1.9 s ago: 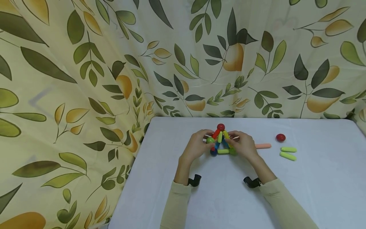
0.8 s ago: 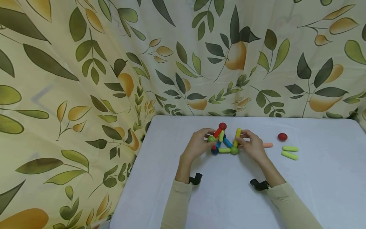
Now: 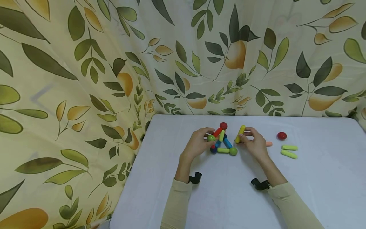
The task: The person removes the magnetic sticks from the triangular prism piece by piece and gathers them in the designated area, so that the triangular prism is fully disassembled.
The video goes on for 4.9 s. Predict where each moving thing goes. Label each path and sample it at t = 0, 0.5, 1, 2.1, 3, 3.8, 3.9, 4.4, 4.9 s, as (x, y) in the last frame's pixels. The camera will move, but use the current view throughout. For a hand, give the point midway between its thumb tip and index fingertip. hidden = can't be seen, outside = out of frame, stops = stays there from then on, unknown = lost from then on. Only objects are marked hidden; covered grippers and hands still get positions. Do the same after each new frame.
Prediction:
long yellow magnetic stick: (240, 134) (249, 135) (261, 138) (263, 149) hidden (263, 149) stops
right hand: (248, 131) (257, 133) (270, 134) (274, 146) (252, 138) (236, 134) (235, 134) (230, 135) (229, 135)

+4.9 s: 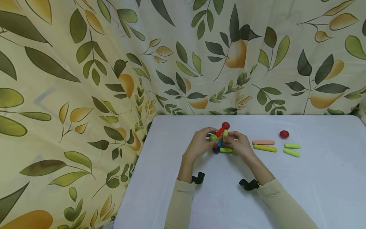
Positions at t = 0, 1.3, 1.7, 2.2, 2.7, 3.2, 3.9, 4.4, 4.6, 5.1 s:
short lime green magnetic stick: (225, 135) (231, 130) (236, 130) (239, 129) (243, 131) (252, 132) (262, 138) (272, 144) (276, 149) (286, 157)
right hand: (231, 135) (236, 127) (235, 126) (238, 126) (244, 127) (256, 128) (268, 134) (279, 142) (283, 144) (293, 153)

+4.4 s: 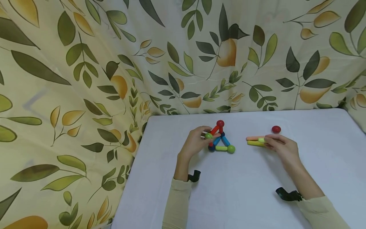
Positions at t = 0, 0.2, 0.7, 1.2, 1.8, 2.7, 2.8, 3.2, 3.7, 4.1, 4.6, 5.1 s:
short lime green magnetic stick: (263, 140) (267, 144) (277, 152) (282, 154) (285, 149) stops
right hand: (271, 137) (275, 140) (284, 147) (291, 151) (298, 148) (265, 137) (259, 137) (238, 137) (226, 136) (229, 124) stops

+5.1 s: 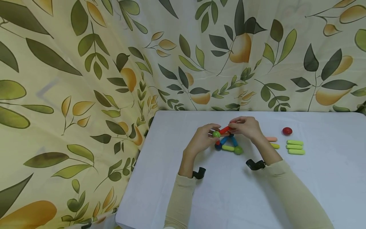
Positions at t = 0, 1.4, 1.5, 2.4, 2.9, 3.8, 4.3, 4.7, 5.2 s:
red magnetic ball: (234, 124) (236, 121) (238, 121) (256, 120) (267, 124) (269, 129) stops
right hand: (236, 123) (238, 122) (239, 121) (258, 118) (269, 123) (273, 126) (274, 127) (276, 126) (270, 120)

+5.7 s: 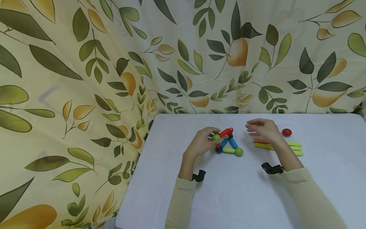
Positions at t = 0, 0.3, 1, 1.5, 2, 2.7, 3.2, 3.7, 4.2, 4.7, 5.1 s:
short red magnetic stick: (231, 132) (231, 132) (231, 131) (232, 130) (236, 129) (238, 128) (241, 128) (248, 128) (257, 131) (274, 138) (285, 144)
right hand: (252, 123) (245, 128) (236, 131) (237, 129) (240, 129) (243, 127) (246, 127) (254, 125) (264, 128) (283, 135) (294, 142)

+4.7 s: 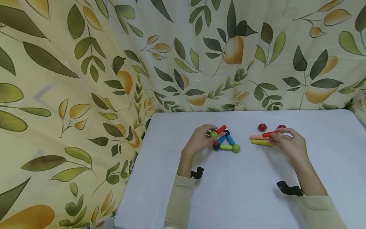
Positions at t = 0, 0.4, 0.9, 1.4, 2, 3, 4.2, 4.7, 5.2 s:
short red magnetic stick: (270, 134) (281, 140) (292, 152) (291, 154) (289, 152) hidden (290, 153) stops
right hand: (278, 132) (289, 138) (302, 149) (302, 152) (301, 148) (262, 127) (230, 126) stops

